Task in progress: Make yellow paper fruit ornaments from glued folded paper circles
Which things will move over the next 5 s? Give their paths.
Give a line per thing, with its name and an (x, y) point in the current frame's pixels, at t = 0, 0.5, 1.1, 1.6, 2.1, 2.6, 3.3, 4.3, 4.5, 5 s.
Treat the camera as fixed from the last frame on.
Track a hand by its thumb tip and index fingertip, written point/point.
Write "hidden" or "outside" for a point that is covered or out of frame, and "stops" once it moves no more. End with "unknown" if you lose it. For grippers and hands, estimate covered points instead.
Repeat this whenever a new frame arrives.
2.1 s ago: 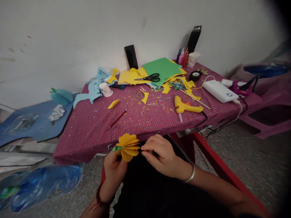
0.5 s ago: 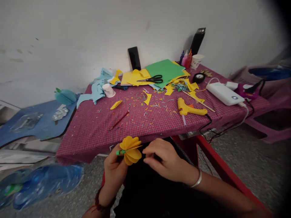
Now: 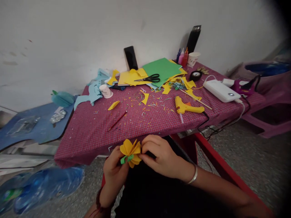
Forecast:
yellow paper fruit ornament with green stem: (130, 153) (135, 153) (132, 155) (132, 155) (138, 155) (134, 159) (138, 162) (139, 167) (137, 161) (139, 167)
left hand: (130, 155)/(132, 153) (133, 155)/(135, 161) (130, 156)/(132, 155) (132, 157)/(133, 154) (131, 157)/(136, 156) (130, 159)/(133, 157) (133, 163)/(137, 160) (134, 168)/(140, 168) (128, 168)/(133, 164) (133, 165)/(136, 166)
right hand: (141, 154)/(143, 155) (140, 153)/(139, 156) (140, 156)/(141, 160) (147, 154)/(146, 154) (143, 153)/(141, 156) (143, 156)/(140, 158) (143, 160)/(145, 158) (144, 172)/(146, 170) (151, 154)/(147, 154) (141, 162)/(142, 162)

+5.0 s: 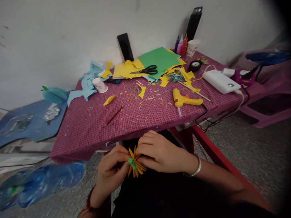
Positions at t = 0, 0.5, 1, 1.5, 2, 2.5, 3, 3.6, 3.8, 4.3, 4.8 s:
yellow paper fruit ornament with green stem: (135, 163) (135, 165) (137, 160) (133, 148) (129, 150) (110, 132) (114, 123) (119, 126) (123, 128) (119, 126) (63, 114)
left hand: (129, 161)/(132, 162) (134, 156)/(133, 161) (127, 155)/(129, 159) (120, 148)/(123, 147) (129, 150)/(128, 153) (115, 135)/(113, 140) (119, 127)/(117, 132) (121, 131)/(120, 138) (124, 133)/(124, 139) (119, 134)/(123, 137) (68, 116)/(67, 116)
right hand: (137, 158)/(138, 158) (137, 156)/(141, 161) (139, 151)/(140, 153) (139, 142)/(140, 146) (135, 140)/(137, 146) (132, 128)/(130, 129) (126, 134)/(120, 128) (131, 127)/(131, 131) (130, 129)/(132, 132) (128, 128)/(130, 132) (141, 115)/(138, 115)

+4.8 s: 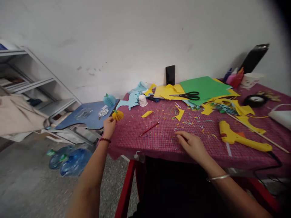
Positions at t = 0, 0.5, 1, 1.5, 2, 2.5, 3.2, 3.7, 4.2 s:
yellow paper fruit ornament with green stem: (118, 116) (126, 113) (126, 113) (127, 113) (124, 111) (120, 116) (120, 116) (119, 116) (115, 115)
left hand: (117, 117)/(116, 117) (118, 118)/(116, 117) (126, 106)/(124, 108) (126, 110)/(124, 109) (123, 111)/(121, 110) (121, 117)/(119, 116) (120, 118)/(117, 116) (120, 120)/(121, 121) (119, 119)/(121, 121)
right hand: (178, 136)/(174, 135) (179, 137)/(175, 136) (183, 137)/(178, 136) (181, 138)/(176, 137) (181, 138)/(176, 137) (182, 138)/(179, 136) (188, 145)/(184, 142) (129, 113)/(128, 114) (120, 114)/(120, 114)

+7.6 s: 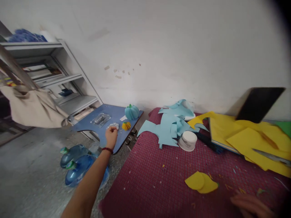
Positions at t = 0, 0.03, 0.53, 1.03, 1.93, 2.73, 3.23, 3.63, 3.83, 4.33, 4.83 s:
yellow paper fruit ornament with green stem: (126, 125) (126, 125) (126, 125) (150, 148) hidden hidden hidden hidden hidden hidden hidden
left hand: (117, 128)/(115, 127) (117, 129)/(115, 128) (125, 123)/(123, 123) (151, 154)/(150, 152) unknown

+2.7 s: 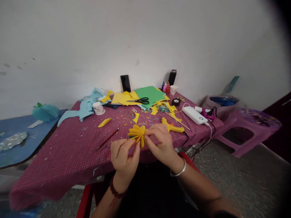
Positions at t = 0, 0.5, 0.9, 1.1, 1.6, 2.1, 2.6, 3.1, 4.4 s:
yellow paper fruit ornament with green stem: (138, 135) (139, 139) (141, 154) (141, 152) (142, 147) (138, 143) (139, 142) (143, 143) (140, 143)
left hand: (136, 144)/(137, 140) (138, 147)/(145, 144) (141, 159)/(148, 162) (141, 159)/(150, 162) (136, 154)/(142, 151) (133, 150)/(137, 150) (133, 148)/(135, 147) (135, 149)/(140, 149) (134, 148)/(137, 147)
right hand: (146, 135)/(145, 139) (145, 141)/(144, 145) (146, 152)/(146, 159) (147, 154)/(147, 161) (146, 146)/(147, 150) (147, 146)/(147, 146) (160, 137)/(158, 136) (151, 143)/(150, 146) (148, 144)/(147, 148)

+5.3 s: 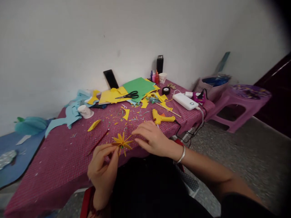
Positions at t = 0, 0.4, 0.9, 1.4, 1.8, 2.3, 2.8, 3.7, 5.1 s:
yellow paper fruit ornament with green stem: (122, 144) (120, 144) (115, 141) (116, 140) (119, 142) (118, 141) (119, 142) (121, 143) (117, 148)
yellow hot glue gun: (160, 118) (159, 118) (167, 102) (150, 134) (158, 131) (150, 137) (149, 139) (148, 137) (156, 120)
left hand: (118, 149)/(118, 148) (113, 147)/(114, 148) (112, 148)/(113, 149) (114, 148)/(116, 148) (113, 147)/(114, 147) (115, 149)/(118, 149) (115, 151)/(118, 150) (117, 151)/(120, 150) (111, 157)/(112, 157)
right hand: (137, 136)/(134, 135) (164, 121)/(158, 116) (168, 108)/(159, 109) (150, 141)/(147, 147) (156, 137)/(151, 143) (149, 147)/(145, 149) (149, 148)/(147, 149) (152, 143)/(155, 153) (134, 146)/(129, 144)

